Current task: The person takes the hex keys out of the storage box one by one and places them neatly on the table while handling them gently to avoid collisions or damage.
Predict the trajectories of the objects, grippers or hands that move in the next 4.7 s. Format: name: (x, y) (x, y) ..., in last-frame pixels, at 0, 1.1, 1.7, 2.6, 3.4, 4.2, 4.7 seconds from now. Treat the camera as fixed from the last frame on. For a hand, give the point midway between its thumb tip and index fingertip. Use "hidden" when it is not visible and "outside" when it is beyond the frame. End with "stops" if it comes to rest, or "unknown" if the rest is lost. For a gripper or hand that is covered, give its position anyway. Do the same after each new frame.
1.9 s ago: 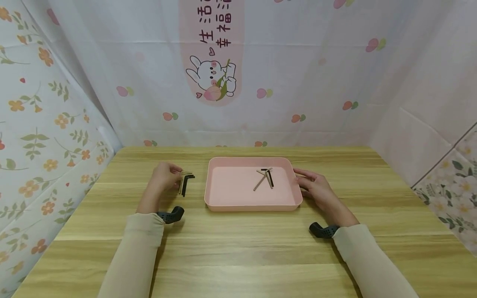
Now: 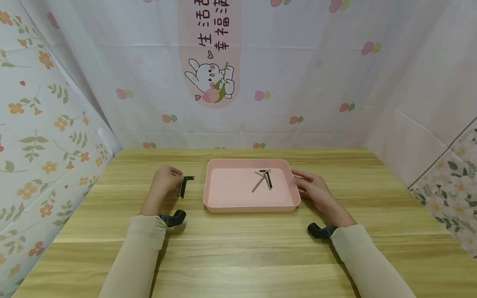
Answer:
left hand: (184, 177) (195, 166) (219, 166) (255, 160) (261, 175) (263, 180) (261, 180)

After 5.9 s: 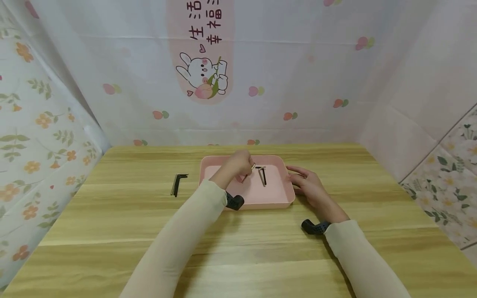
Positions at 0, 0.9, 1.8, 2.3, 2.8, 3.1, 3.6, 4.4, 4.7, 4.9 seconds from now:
long silver hex key: (249, 172) (227, 171) (197, 161) (177, 166) (170, 173) (170, 176) (171, 180) stops
left hand: (254, 172) (234, 166) (202, 155) (182, 159) (173, 167) (173, 171) (172, 174) stops

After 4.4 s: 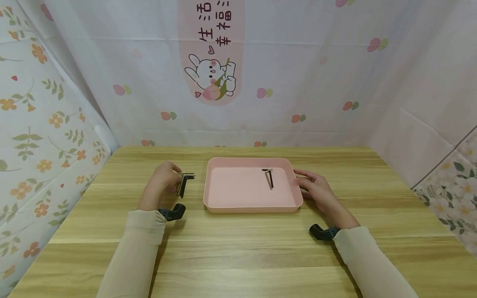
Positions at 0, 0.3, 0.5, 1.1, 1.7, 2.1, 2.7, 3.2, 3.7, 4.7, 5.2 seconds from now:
left hand: (179, 177) (179, 178) (180, 177) (184, 172) (207, 162) (237, 172) (257, 176) (264, 176) (270, 176) (263, 176) (264, 176)

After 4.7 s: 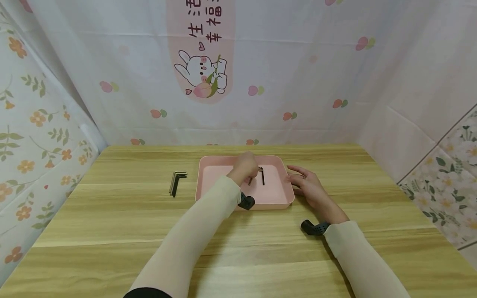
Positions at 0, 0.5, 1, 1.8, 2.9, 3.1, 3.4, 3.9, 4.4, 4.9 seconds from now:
silver hex key: (257, 171) (256, 170) (248, 156) (204, 154) (170, 174) (171, 175) (171, 176) stops
left hand: (255, 174) (256, 173) (254, 155) (210, 150) (172, 169) stops

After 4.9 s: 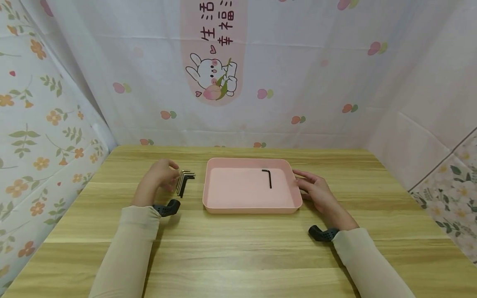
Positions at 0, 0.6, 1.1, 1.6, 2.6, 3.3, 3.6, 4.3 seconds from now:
black hex key: (270, 177) (270, 177) (270, 177) (270, 177) (269, 182) hidden hidden (269, 165)
left hand: (180, 172) (202, 159) (238, 161) (249, 162) (272, 178) (271, 173) (273, 173) (271, 169)

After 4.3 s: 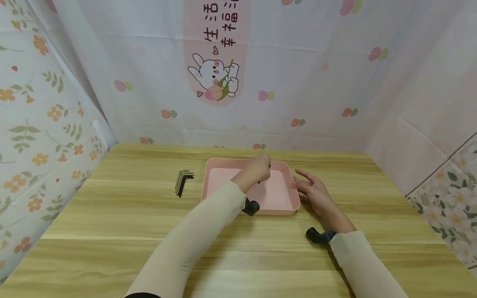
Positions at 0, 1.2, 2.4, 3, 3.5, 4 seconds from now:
black hex key: (269, 166) (221, 173) (189, 185) (188, 186) (191, 187) (186, 188)
left hand: (271, 171) (228, 170) (194, 183) (191, 184) (189, 185) (187, 181)

